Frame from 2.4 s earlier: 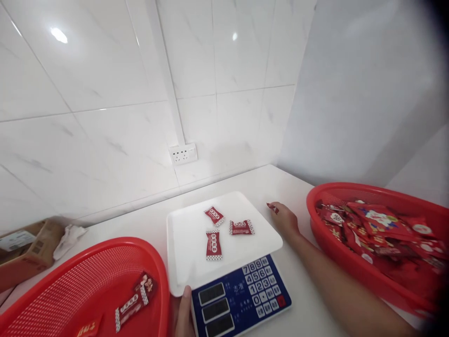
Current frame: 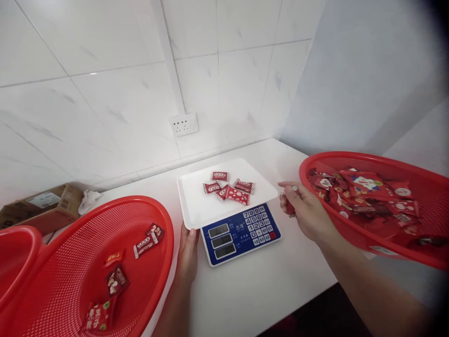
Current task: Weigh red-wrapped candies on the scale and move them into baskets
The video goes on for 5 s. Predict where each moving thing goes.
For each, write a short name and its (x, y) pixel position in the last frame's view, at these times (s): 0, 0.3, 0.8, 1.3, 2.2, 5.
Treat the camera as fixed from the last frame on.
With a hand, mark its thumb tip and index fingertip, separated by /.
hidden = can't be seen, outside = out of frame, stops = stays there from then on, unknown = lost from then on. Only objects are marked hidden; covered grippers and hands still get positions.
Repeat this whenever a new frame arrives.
red candy with white checkered ends: (290, 198) (284, 196) (245, 183) stops
right hand: (283, 186)/(277, 186) (277, 196)/(281, 177) (255, 172)/(258, 154) (288, 203)/(278, 198) (286, 206)/(274, 201) (288, 218)/(275, 214)

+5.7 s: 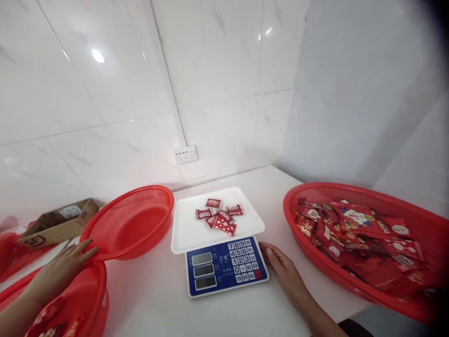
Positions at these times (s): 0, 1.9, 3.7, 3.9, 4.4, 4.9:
red plastic basket: (130, 223) (128, 242) (120, 246) stops
large red plastic basket: (60, 304) (6, 303) stops
red candy with white checkered ends: (203, 213) (203, 213) (142, 245) (134, 250) stops
red candy with white checkered ends: (224, 216) (224, 216) (224, 216) (224, 216) (235, 216) (230, 213)
red candy with white checkered ends: (211, 221) (211, 221) (152, 237) (154, 239) (159, 244) (159, 244)
left hand: (84, 259)/(99, 253) (101, 231)/(97, 227) (153, 224)/(156, 216) (208, 231)/(206, 212) (247, 226)/(243, 209) (233, 214)/(231, 213)

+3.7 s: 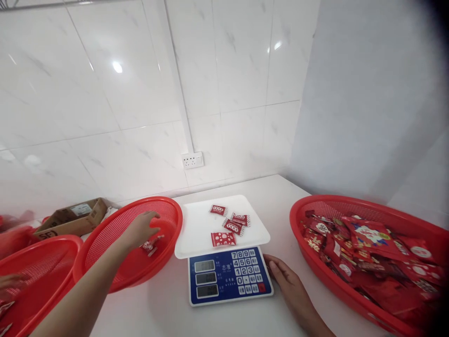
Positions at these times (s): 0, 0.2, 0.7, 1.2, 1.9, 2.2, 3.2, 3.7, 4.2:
red candy with white checkered ends: (157, 240) (159, 242) (164, 246) (164, 246) hidden hidden hidden hidden hidden
red candy with white dots: (223, 240) (223, 240) (231, 232) (230, 226) (156, 245) stops
left hand: (159, 226)/(162, 219) (212, 238)/(210, 218) (252, 235)/(248, 217) (238, 222)/(235, 221) (183, 212)/(179, 209) (222, 215)/(225, 209) (178, 268)/(174, 249) (184, 270)/(187, 253) (196, 259)/(207, 249)
right hand: (269, 261)/(259, 255) (268, 261)/(259, 255) (268, 261)/(259, 255) (267, 262)/(258, 256) (266, 263)/(258, 256) (265, 263)/(258, 257) (268, 263)/(261, 256) (266, 267)/(259, 254) (280, 266)/(274, 255)

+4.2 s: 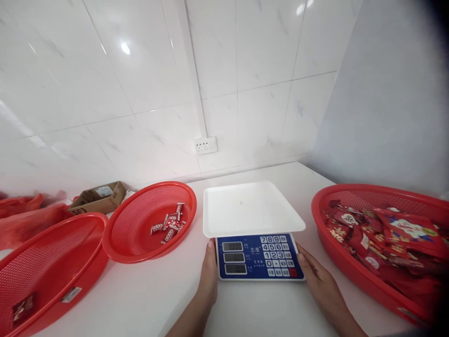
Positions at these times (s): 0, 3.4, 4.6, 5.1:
right hand: (298, 253)/(290, 241) (388, 205)/(389, 201) (403, 213)/(403, 221) (406, 200)/(389, 203)

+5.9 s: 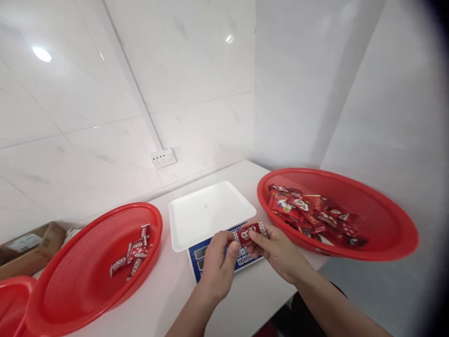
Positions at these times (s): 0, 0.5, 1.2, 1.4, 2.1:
red candy with white lettering: (248, 235) (235, 236) (232, 237) (231, 232) (210, 209)
left hand: (232, 244)/(235, 244) (221, 231)/(223, 250) (218, 230)/(220, 248) (216, 229)/(219, 240) (166, 215)/(170, 215)
right hand: (249, 230)/(244, 229) (238, 234)/(231, 239) (234, 235)/(232, 242) (232, 228)/(232, 235) (326, 214)/(318, 206)

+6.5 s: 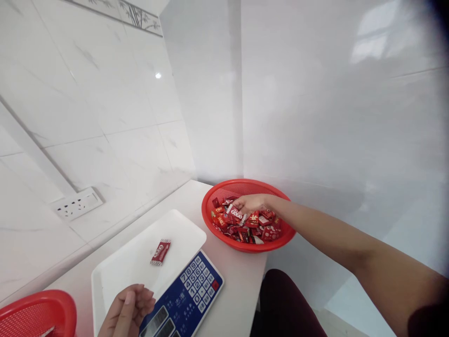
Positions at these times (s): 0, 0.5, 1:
red candy with white lettering: (236, 214) (230, 211) (172, 284)
right hand: (239, 218)/(231, 215) (232, 216)/(225, 210) (170, 301)/(165, 292)

